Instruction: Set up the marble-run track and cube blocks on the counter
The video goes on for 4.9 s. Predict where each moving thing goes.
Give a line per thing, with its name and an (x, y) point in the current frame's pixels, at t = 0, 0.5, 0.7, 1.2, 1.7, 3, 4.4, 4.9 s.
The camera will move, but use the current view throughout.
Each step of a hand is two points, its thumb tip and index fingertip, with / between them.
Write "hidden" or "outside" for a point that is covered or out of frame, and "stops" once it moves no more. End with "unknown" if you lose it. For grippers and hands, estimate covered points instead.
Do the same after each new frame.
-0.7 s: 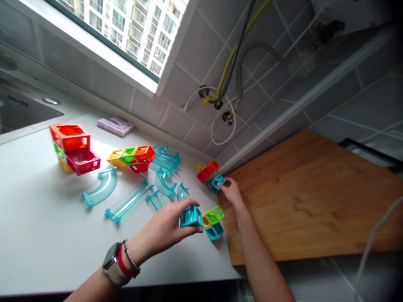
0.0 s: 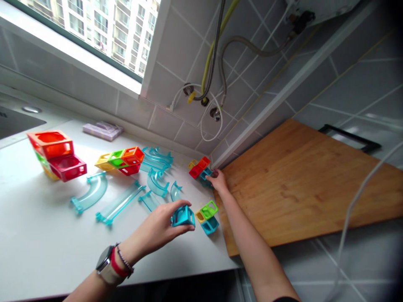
blue cube block: (183, 217) (186, 215) (191, 219) (186, 223) (106, 195) (13, 162) (47, 166) (47, 166)
curved clear blue track: (156, 185) (156, 185) (156, 185) (156, 185) (156, 185) (156, 185) (164, 188) (172, 258)
curved clear blue track: (156, 187) (156, 187) (156, 187) (156, 187) (156, 187) (156, 187) (164, 191) (178, 258)
left hand: (194, 228)/(191, 207) (191, 217)/(189, 203) (195, 221)/(193, 206) (189, 230)/(183, 209) (116, 202)/(91, 188) (33, 157)/(17, 153) (163, 189)/(176, 188) (183, 265)/(198, 242)
right hand: (207, 171)/(212, 169) (198, 222)/(196, 214) (196, 227)/(197, 213) (185, 241)/(185, 227) (172, 259)/(170, 250) (171, 255)/(167, 257) (168, 256)/(166, 256) (172, 259)/(178, 235)

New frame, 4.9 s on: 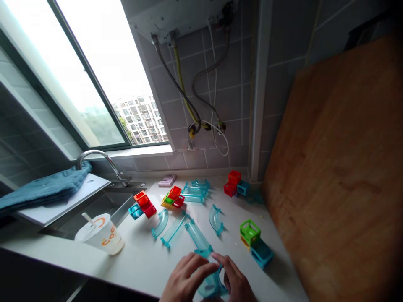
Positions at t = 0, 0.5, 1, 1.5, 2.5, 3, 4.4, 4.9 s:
curved clear blue track: (208, 284) (178, 270) (182, 266) (178, 261) stops
curved clear blue track: (213, 285) (230, 266) (228, 266) (223, 268) (221, 269) (224, 264) stops
curved clear blue track: (200, 185) (200, 185) (200, 185) (200, 185) (202, 183) (202, 172) (180, 268) (149, 244)
curved clear blue track: (200, 187) (200, 187) (200, 187) (200, 187) (203, 185) (203, 173) (157, 289) (159, 227)
left hand: (210, 292)/(218, 267) (170, 270)/(196, 257) (176, 269)/(193, 246) (192, 243)/(199, 222) (204, 181)/(204, 177) (202, 174)/(201, 171) (180, 297)/(194, 277) (154, 253)/(156, 242)
right hand: (208, 285)/(212, 258) (223, 266)/(223, 258) (225, 269)/(221, 250) (221, 283)/(216, 253) (215, 282)/(215, 254) (222, 278)/(216, 254) (182, 287)/(198, 272) (183, 213)/(197, 221)

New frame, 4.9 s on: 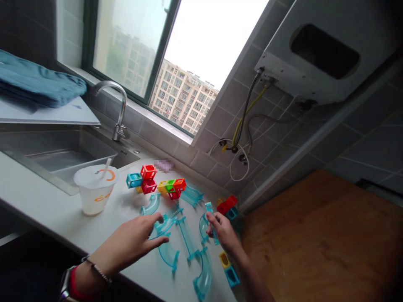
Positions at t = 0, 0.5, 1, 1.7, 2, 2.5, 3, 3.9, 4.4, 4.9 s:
curved clear blue track: (163, 225) (132, 225) (136, 219) (122, 225) stops
curved clear blue track: (211, 220) (197, 226) (192, 216) stops
wavy clear blue track: hidden hidden hidden (194, 194) (195, 193) (205, 176) (167, 216) (178, 219) hidden hidden
wavy clear blue track: hidden hidden hidden (193, 196) (194, 195) (205, 178) (169, 217) (202, 172) (182, 175) (185, 176)
left hand: (166, 236)/(161, 224) (127, 234)/(131, 219) (135, 232)/(140, 205) (177, 252)/(189, 239) (177, 250)/(188, 237) (177, 238)/(185, 224) (174, 231)/(176, 215) (190, 225)/(190, 230) unknown
right hand: (208, 213)/(210, 224) (186, 212)/(194, 216) (191, 209)/(196, 206) (194, 190)/(195, 186) (195, 190)/(196, 187) (207, 179)/(210, 178) (180, 224)/(180, 215) (203, 175)/(206, 177) (186, 176)/(187, 174) (197, 164)/(195, 166)

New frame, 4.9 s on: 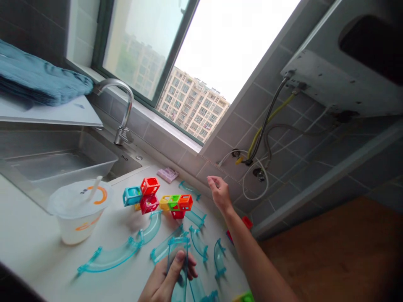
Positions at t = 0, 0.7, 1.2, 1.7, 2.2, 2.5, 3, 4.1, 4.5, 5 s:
wavy clear blue track: hidden (227, 249) (223, 201) (212, 200) hidden hidden hidden (213, 197) stops
straight clear blue track: (195, 218) (195, 218) (195, 218) (195, 218) (195, 218) (197, 219) (209, 202) (217, 209) (223, 194) (238, 203)
straight clear blue track: (195, 220) (195, 220) (195, 220) (195, 220) (195, 220) (196, 221) (208, 204) (202, 226) (202, 238) (200, 233)
right hand: (208, 179)/(205, 180) (229, 242)/(222, 242) (220, 196)/(221, 194) (214, 197)/(215, 195) (194, 215)/(195, 207) (195, 210)/(198, 209) (206, 205)/(210, 207) (216, 214)/(215, 211) (225, 197)/(225, 194) (235, 209)/(236, 206)

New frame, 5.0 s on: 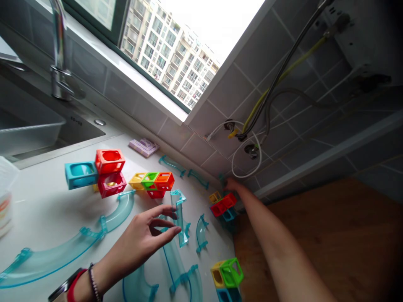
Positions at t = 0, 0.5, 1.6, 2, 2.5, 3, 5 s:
straight clear blue track: (224, 180) (223, 186) (217, 189) stops
straight clear blue track: (179, 217) (181, 217) (181, 217) (179, 216) (180, 215) (187, 219) (188, 202)
left hand: (181, 227)/(179, 212) (183, 227)/(179, 211) (183, 227)/(179, 213) (180, 226)/(178, 209) (178, 230)/(179, 209) (179, 236)/(185, 213) (168, 241)/(175, 246)
right hand: (220, 185)/(221, 183) (220, 188)/(220, 186) (218, 189)/(219, 186) (217, 183)/(217, 180) (192, 199)/(190, 195) (192, 231)/(186, 212) unknown

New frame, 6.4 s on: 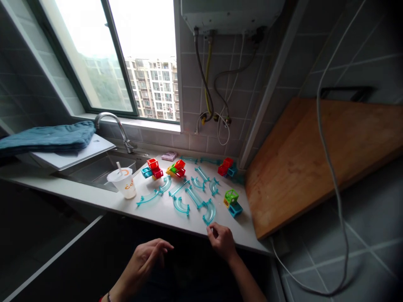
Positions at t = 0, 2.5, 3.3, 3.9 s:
left hand: (163, 243)/(164, 263) (161, 190)/(158, 197) (157, 171)/(153, 167) (155, 175)/(152, 171)
right hand: (208, 228)/(208, 232) (218, 199)/(216, 205) (230, 207)/(236, 200) (228, 206)/(231, 202)

